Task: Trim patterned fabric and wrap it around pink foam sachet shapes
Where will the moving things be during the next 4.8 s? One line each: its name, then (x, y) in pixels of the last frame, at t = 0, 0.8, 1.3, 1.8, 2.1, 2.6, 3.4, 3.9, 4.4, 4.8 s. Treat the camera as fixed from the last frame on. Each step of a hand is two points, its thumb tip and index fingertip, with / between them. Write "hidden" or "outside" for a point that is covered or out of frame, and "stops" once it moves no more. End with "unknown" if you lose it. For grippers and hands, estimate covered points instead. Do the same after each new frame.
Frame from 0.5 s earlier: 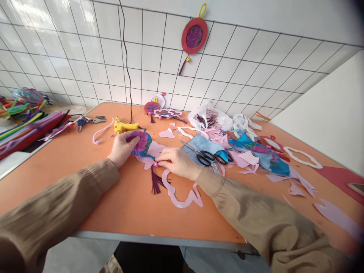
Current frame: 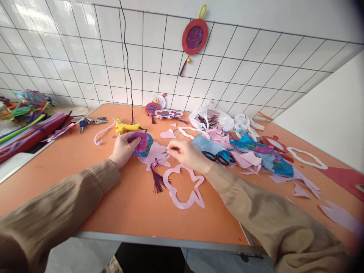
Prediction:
round floral fabric piece: (141, 143) (145, 146) (176, 129) (167, 155) (174, 156) (173, 150) (167, 143) (160, 149) (166, 148) (175, 141)
pink foam sachet shape with tassel: (152, 154) (156, 154) (152, 154) (154, 151) (155, 154) (155, 152) (151, 156) (145, 156) (146, 153) (150, 152)
thin blue fabric strip: (167, 153) (176, 157) stops
left hand: (143, 138)/(144, 137) (149, 138)/(147, 139) (142, 138)/(143, 138) (150, 154)/(150, 153) (149, 155)/(149, 155) (148, 155)/(148, 148) (154, 146)/(149, 147) (154, 139)/(150, 144) (151, 137)/(147, 144) (150, 139)/(147, 143)
right hand: (167, 150)/(170, 155) (184, 131)/(182, 124) (176, 128)/(173, 128) (168, 152)/(171, 156) (175, 151)/(177, 155) (171, 147)/(175, 153) (163, 137)/(165, 139) (159, 143)/(165, 147) (164, 139)/(165, 138) (174, 133)/(174, 135)

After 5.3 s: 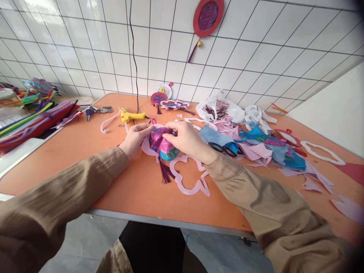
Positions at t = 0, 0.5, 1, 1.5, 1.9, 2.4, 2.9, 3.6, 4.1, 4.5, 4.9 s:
round floral fabric piece: (164, 143) (185, 122) (183, 124) (170, 138) (174, 138) (182, 118) (161, 146) (161, 142) (157, 137) (153, 131) (151, 129)
pink foam sachet shape with tassel: (150, 142) (158, 140) (161, 141) (152, 145) (155, 141) (159, 141) (148, 145) (154, 151) (154, 146) (153, 140) (152, 138)
thin blue fabric strip: (181, 146) (181, 146) (181, 146) (181, 146) (181, 146) (181, 146) (181, 146) (181, 146) (181, 146) (166, 146) (174, 151)
left hand: (158, 126)/(155, 132) (155, 125)/(149, 133) (156, 124)/(152, 131) (157, 126)/(153, 132) (156, 125)/(152, 132) (155, 126)/(150, 133) (157, 126)/(155, 131) (159, 124)/(159, 133) (157, 126)/(154, 130) (150, 122)/(148, 124) (149, 121)/(147, 123)
right hand: (165, 135)/(169, 138) (187, 112)/(188, 114) (181, 115)/(181, 116) (170, 126)/(171, 126) (183, 129)/(178, 130) (185, 113)/(185, 115) (162, 135)/(165, 135) (162, 132)/(168, 137) (165, 142)/(180, 143) (171, 145)/(173, 143) (179, 144)/(182, 147)

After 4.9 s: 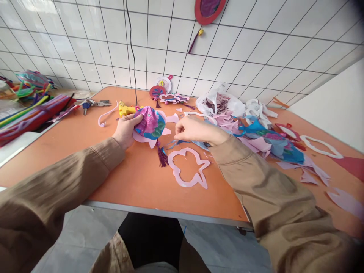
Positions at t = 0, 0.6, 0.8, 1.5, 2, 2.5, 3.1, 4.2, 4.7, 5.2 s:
round floral fabric piece: (149, 123) (149, 124) (150, 125) (153, 134) (155, 137) (153, 140) (155, 143) (155, 141) (157, 141) (156, 137)
pink foam sachet shape with tassel: (150, 132) (149, 133) (149, 133) (152, 141) (153, 144) (153, 146) (155, 148) (156, 147) (156, 149) (155, 144)
thin blue fabric strip: (172, 145) (175, 137) (201, 107) hidden hidden hidden hidden hidden hidden hidden
left hand: (147, 114)/(144, 116) (147, 116)/(145, 118) (147, 116)/(146, 119) (156, 124)/(152, 127) (157, 126)/(154, 129) (156, 131)/(153, 128) (168, 132)/(163, 135) (153, 139)/(149, 135) (153, 138)/(150, 125) unknown
right hand: (177, 138)/(180, 141) (185, 133)/(184, 135) (213, 109)/(211, 112) (223, 102)/(230, 100) (189, 106)/(194, 103) (184, 110)/(190, 116) (165, 127)/(164, 130) (164, 131)/(162, 126) (161, 138)/(154, 123) (160, 130)/(157, 114)

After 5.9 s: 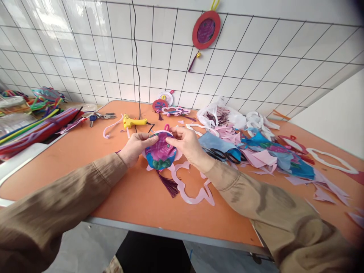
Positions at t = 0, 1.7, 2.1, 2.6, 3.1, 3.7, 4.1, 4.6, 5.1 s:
round floral fabric piece: (161, 150) (160, 142) (161, 144) stops
pink foam sachet shape with tassel: (162, 154) (159, 147) stops
left hand: (164, 137)/(157, 146) (152, 120)/(155, 137) (159, 133)/(149, 144) (161, 140)/(152, 144) (162, 138)/(154, 144) stops
right hand: (164, 140)/(164, 134) (167, 136)/(176, 142) (166, 135)/(175, 142) (168, 131)/(176, 141) (170, 131)/(178, 140) (169, 135)/(179, 140) (171, 133)/(183, 140) (172, 134)/(183, 140) (170, 134)/(176, 141)

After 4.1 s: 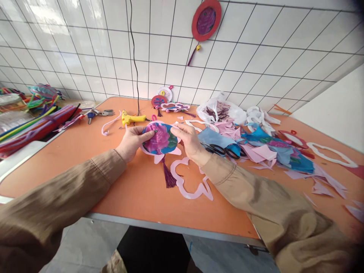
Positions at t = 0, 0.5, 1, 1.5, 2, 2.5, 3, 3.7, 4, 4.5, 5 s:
round floral fabric piece: (160, 139) (160, 138) (161, 141) (162, 146) (163, 146) (164, 145) (165, 144) stops
pink foam sachet shape with tassel: (159, 143) (159, 143) (159, 144) (162, 149) (163, 150) (163, 149) (163, 148) stops
left hand: (160, 133)/(153, 137) (160, 133)/(154, 137) (161, 133)/(153, 140) (166, 140)/(159, 142) (166, 143)/(158, 143) (162, 137)/(157, 142) (163, 141)/(153, 143) (163, 138)/(154, 143) (162, 137)/(152, 143) (161, 134)/(151, 143) (160, 131)/(153, 141)
right hand: (169, 129)/(181, 136) (170, 130)/(182, 136) (169, 130)/(174, 137) (167, 131)/(171, 138) (165, 133)/(171, 139) (168, 132)/(175, 139) stops

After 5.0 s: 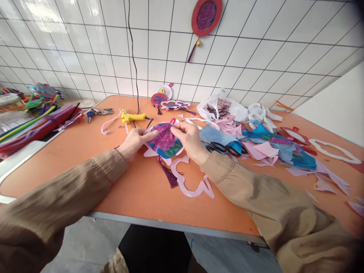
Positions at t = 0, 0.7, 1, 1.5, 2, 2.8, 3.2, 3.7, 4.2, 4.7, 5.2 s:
pink foam sachet shape with tassel: (164, 144) (163, 142) (163, 142) (163, 145) (160, 137) (163, 130) (165, 134) (165, 137) (165, 138) (163, 143) (163, 143)
right hand: (170, 128)/(174, 136) (170, 129)/(176, 137) (173, 127)/(172, 121) (166, 131)/(160, 125) (175, 123)/(171, 127) (172, 122)/(174, 125) (171, 124)/(176, 128) (172, 117)/(172, 122) (167, 129)/(170, 128) (165, 132)/(169, 134) (164, 130)/(174, 135)

